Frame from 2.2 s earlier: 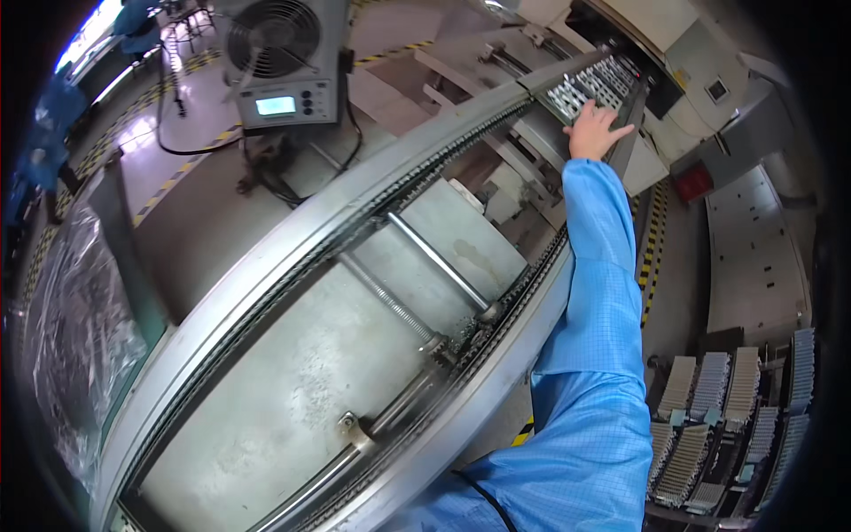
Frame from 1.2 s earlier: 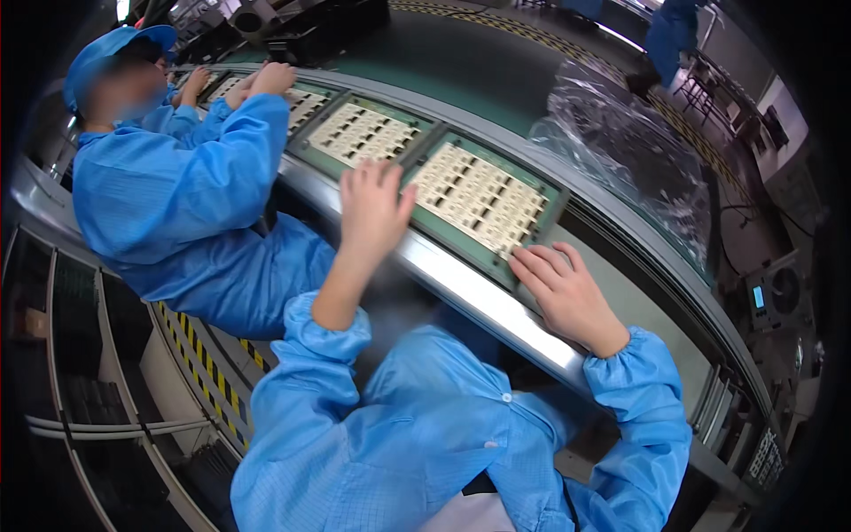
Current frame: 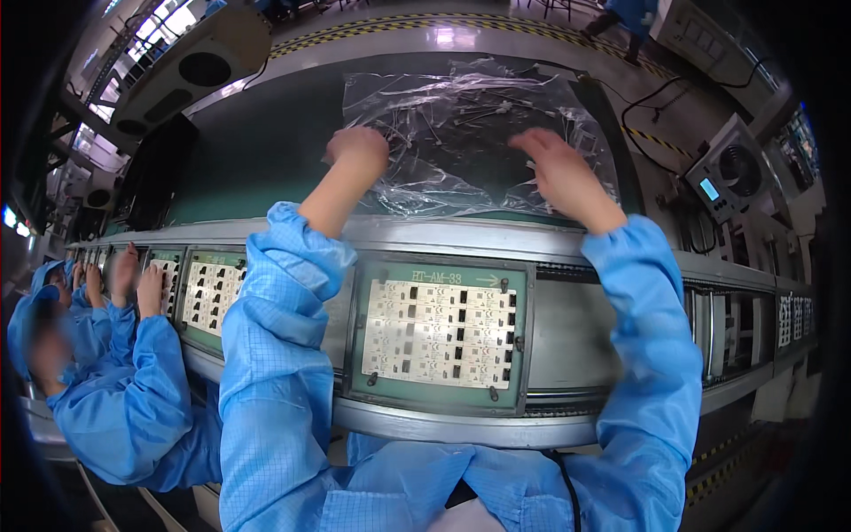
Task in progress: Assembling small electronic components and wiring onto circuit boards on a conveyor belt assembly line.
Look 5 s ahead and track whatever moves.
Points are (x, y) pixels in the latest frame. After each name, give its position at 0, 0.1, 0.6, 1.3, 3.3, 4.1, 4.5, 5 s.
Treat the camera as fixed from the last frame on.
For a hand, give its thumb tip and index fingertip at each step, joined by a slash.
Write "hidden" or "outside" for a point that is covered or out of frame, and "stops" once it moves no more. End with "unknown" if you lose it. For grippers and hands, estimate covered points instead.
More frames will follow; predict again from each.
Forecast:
clear plastic bag: (472, 140) (470, 141) (461, 147) (482, 157) (483, 174) (461, 181) (461, 181) (468, 187)
large bunch of white connector wires: (432, 117) (432, 117) (464, 128) (465, 137) (480, 165) (493, 159) (449, 141) (406, 122)
left hand: (371, 153)/(365, 146) (379, 139)/(370, 136) (458, 121)/(440, 92) (401, 214)/(405, 194) (506, 151)/(471, 112) (476, 175)/(486, 142) (434, 141)/(438, 112) (405, 112)/(404, 96)
right hand: (544, 162)/(518, 142) (516, 124)/(508, 108) (525, 136)/(509, 110) (537, 170)/(525, 139) (523, 147)/(514, 138) (475, 135)/(480, 98) (495, 110)/(490, 107) (453, 157)/(447, 136)

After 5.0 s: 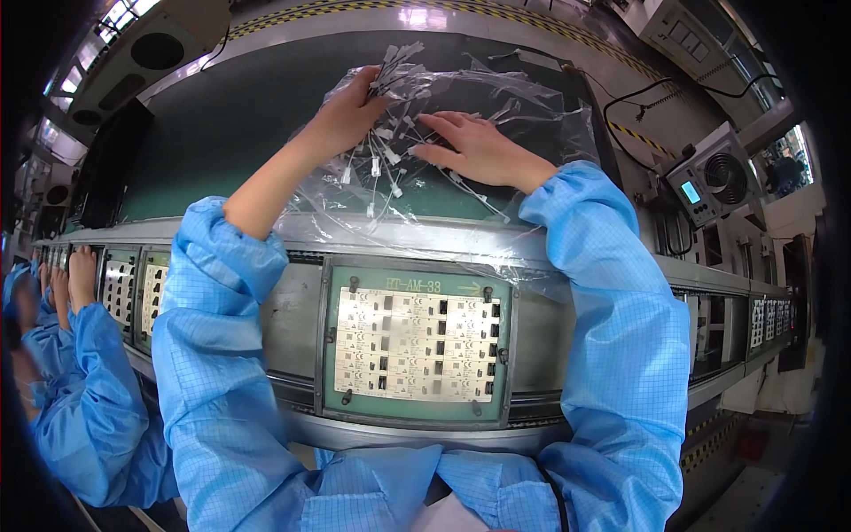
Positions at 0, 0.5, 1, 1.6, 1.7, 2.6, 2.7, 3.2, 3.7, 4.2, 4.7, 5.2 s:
clear plastic bag: (445, 180) (437, 177) (471, 187) (458, 188) (456, 190) (481, 205) (481, 205) (467, 236) (498, 263) (415, 34) (198, 226) (206, 121)
large bunch of white connector wires: (383, 106) (364, 38) (415, 73) (395, 81) stops
small bunch of white connector wires: (428, 137) (423, 140) (531, 125) (489, 51) (486, 74) stops
white connector wire: hidden hidden hidden hidden (469, 217) (441, 174) (440, 143) (430, 100) hidden hidden hidden hidden
white connector wire: hidden hidden hidden hidden hidden hidden hidden hidden hidden (515, 221) (515, 221) (484, 207)
left hand: (381, 95)/(381, 77) (358, 18)/(366, 27) (401, 66)/(376, 31) (459, 213)/(446, 174) (454, 236)/(446, 182) (440, 192)/(458, 147) (445, 118)/(453, 88) (443, 74)/(428, 54) (352, 205)/(371, 145) (133, 52)/(174, 20) (204, 133)/(221, 120) (178, 124)/(189, 126)
right hand: (432, 147)/(425, 123) (436, 149)/(450, 135) (514, 130)/(517, 131) (493, 41)/(511, 25) (499, 61)/(517, 43) (510, 59)/(496, 32) (501, 45)/(494, 25) (503, 321)/(495, 266) (581, 42)/(537, 19) outside (536, 0)/outside (515, 197)/(511, 186)

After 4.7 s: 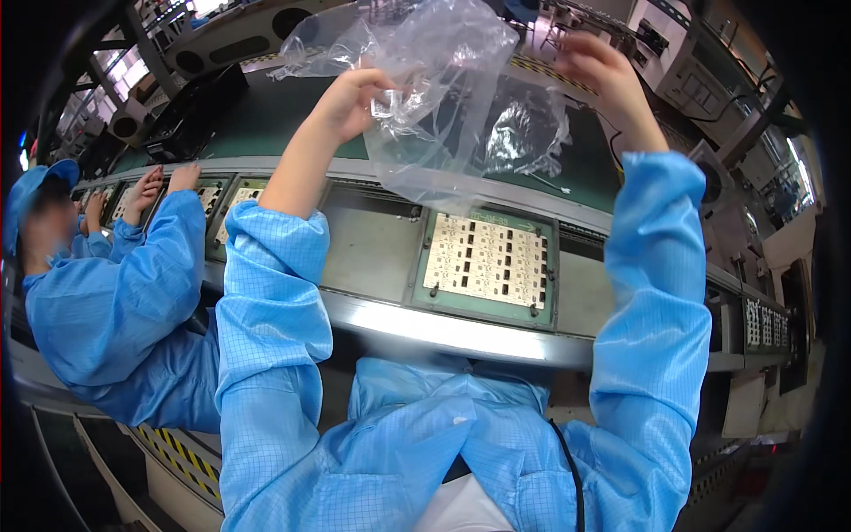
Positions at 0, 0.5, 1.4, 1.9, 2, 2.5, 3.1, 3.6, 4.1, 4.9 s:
clear plastic bag: (432, 100) (338, 89) (389, 63) (389, 63) (389, 63) (389, 63) (389, 63) (389, 63) hidden hidden
large bunch of white connector wires: (471, 102) (471, 102) (496, 109) (513, 142) stops
white connector wire: hidden (569, 100) (569, 100) (542, 96) (545, 96) (563, 98) (592, 247) (587, 208) (577, 207) (488, 205)
white connector wire: (551, 184) (536, 179) (582, 200) stops
left hand: (392, 78)/(401, 77) (300, 88)/(302, 96) (504, 124)/(492, 106) (501, 168)/(510, 134) (470, 221)/(488, 183) (392, 326)/(407, 311) (455, 162)/(453, 154) (454, 155)/(446, 149) (454, 129)/(452, 122) (442, 138)/(444, 131)
right hand: (571, 58)/(556, 47) (550, 186)/(547, 180) (522, 117)/(526, 109) (546, 103)/(537, 90) (546, 101)/(542, 89) (566, 95)/(567, 93) (617, 216)/(617, 205) (604, 226)/(601, 223) (589, 224)/(583, 220) (489, 235)/(491, 232)

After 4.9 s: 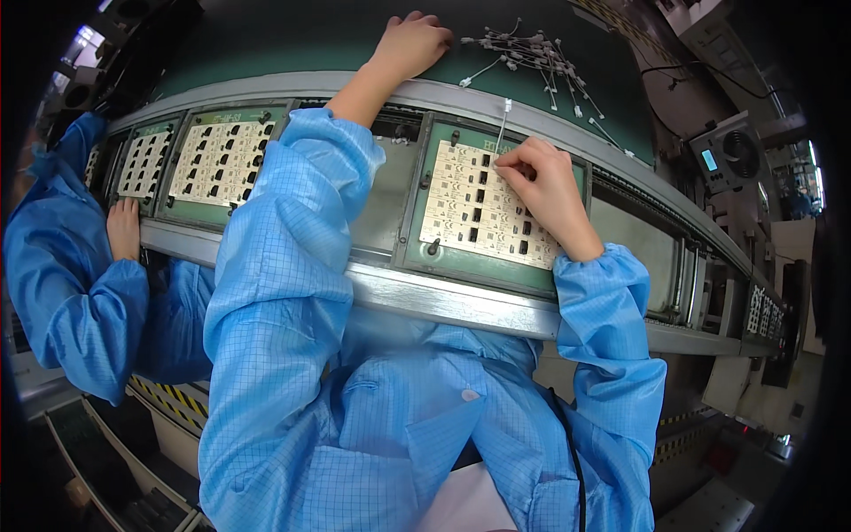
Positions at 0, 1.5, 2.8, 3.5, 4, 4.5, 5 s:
white connector wire: hidden (437, 91) (450, 112) (451, 112) (455, 113) stops
white connector wire: (610, 137) (610, 137) (607, 140) (608, 168) (618, 168) (607, 132) hidden
left hand: (442, 44)/(445, 37) (435, 118)/(436, 113) (429, 151)/(434, 144) (434, 154)/(437, 150) (428, 158)/(436, 152) (449, 115)/(443, 107) (493, 50)/(490, 45)
right hand: (504, 169)/(506, 165) (542, 151)/(532, 131) (638, 122)/(633, 113) (634, 138)/(628, 131) (641, 132)/(641, 134) (639, 156)/(629, 150) (602, 171)/(600, 170)

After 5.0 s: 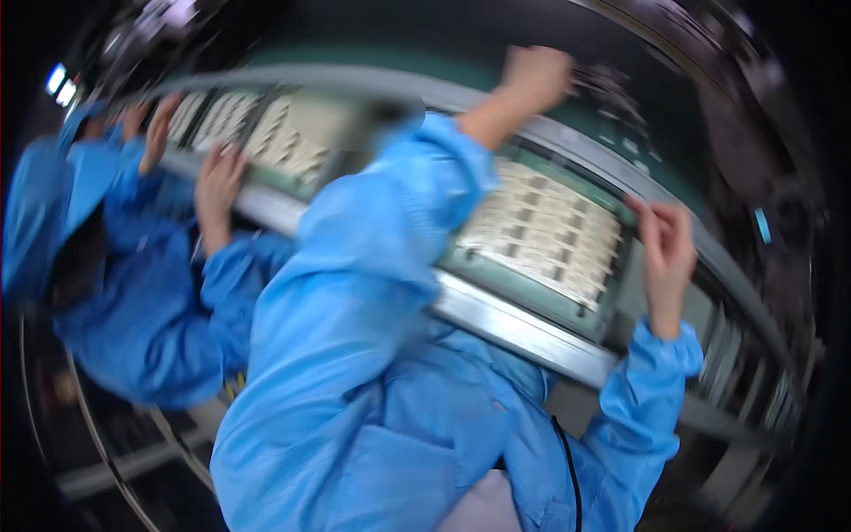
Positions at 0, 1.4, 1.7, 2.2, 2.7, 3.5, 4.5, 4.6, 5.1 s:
white connector wire: hidden (530, 96) (498, 78) (507, 147) (514, 150) stops
white connector wire: hidden hidden hidden (595, 112) (651, 124) (614, 168) (561, 175) (556, 171) (563, 178)
white connector wire: hidden hidden hidden hidden hidden (577, 60) (516, 85) (520, 98) hidden
left hand: (564, 78)/(563, 72) (505, 90)/(511, 83) (490, 111)/(494, 107) (492, 183)/(493, 182) (489, 185)/(492, 184) (561, 82)/(568, 74) (504, 56)/(511, 61) (521, 81)/(529, 76) (518, 163)/(527, 157)
right hand: (648, 214)/(647, 213) (606, 222)/(608, 213) (612, 214)/(611, 203) (610, 133)/(619, 133) (667, 139)/(672, 132) (608, 199)/(609, 190) (557, 207)/(557, 203) (558, 217)/(556, 209) (635, 133)/(639, 118)

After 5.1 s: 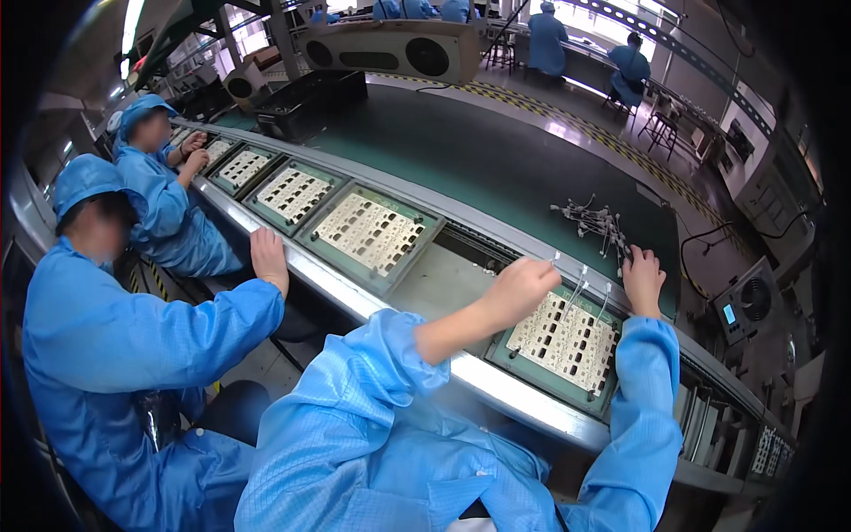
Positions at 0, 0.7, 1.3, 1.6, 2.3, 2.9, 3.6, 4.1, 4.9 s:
white connector wire: (625, 253) (635, 243) (651, 259) (643, 273) (635, 294) (630, 303) (624, 304) (619, 309) (624, 320)
left hand: (546, 286)/(553, 282) (531, 313)/(535, 313) (527, 290)/(536, 287) (527, 304)/(531, 303) (517, 307)/(522, 302) (519, 310)/(523, 309) (545, 273)/(546, 264) (543, 202)/(545, 200) (555, 215)/(554, 202)
right hand: (627, 263)/(630, 251) (649, 252)/(647, 246) (668, 254)/(664, 246) (666, 281)/(663, 271) (654, 302)/(651, 292) (649, 307)/(646, 299) (633, 334)/(633, 321) (618, 339)/(621, 335) (627, 350)/(629, 344)

